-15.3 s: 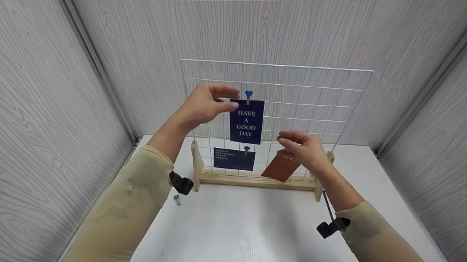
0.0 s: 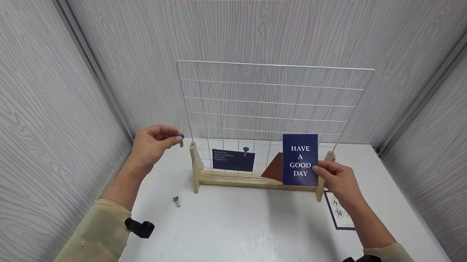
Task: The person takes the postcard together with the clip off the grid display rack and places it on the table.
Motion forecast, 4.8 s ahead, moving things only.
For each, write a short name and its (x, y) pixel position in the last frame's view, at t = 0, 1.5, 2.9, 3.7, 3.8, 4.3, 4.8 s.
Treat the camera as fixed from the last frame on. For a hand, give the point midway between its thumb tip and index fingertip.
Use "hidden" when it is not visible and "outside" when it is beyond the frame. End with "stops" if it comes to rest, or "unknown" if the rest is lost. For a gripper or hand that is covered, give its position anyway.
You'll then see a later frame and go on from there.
navy "HAVE A GOOD DAY" postcard: (300, 159) (313, 197) (315, 214) (314, 220) stops
wooden clip with blue heart: (181, 140) (158, 181) (163, 195) (165, 199) stops
left hand: (178, 133) (156, 174) (160, 187) (162, 191) stops
right hand: (310, 162) (322, 197) (322, 216) (322, 219) stops

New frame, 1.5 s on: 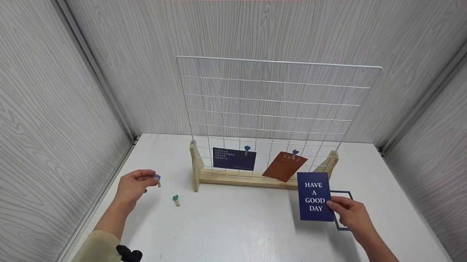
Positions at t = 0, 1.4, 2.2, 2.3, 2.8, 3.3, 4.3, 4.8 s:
navy "HAVE A GOOD DAY" postcard: (315, 196) (316, 215) (316, 220) stops
wooden clip with blue heart: (158, 180) (162, 194) (164, 198) stops
left hand: (155, 172) (159, 186) (161, 190) (161, 191) (160, 191) (160, 191) (160, 191) (156, 189)
right hand: (324, 197) (324, 216) (324, 219) (324, 219) (323, 219) (324, 221) (327, 217) (332, 211)

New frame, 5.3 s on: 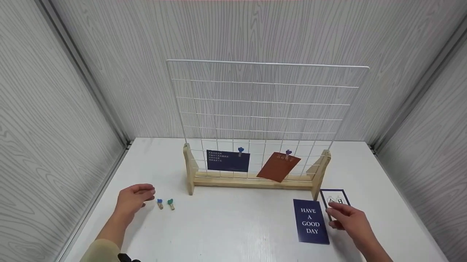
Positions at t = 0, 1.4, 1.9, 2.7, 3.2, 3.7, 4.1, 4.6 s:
left hand: (151, 186) (213, 159) (242, 155) (270, 153) (274, 153) (279, 152) (283, 152) (287, 151)
right hand: (325, 203) (308, 178) (300, 168) (292, 162) (288, 162) (288, 160) stops

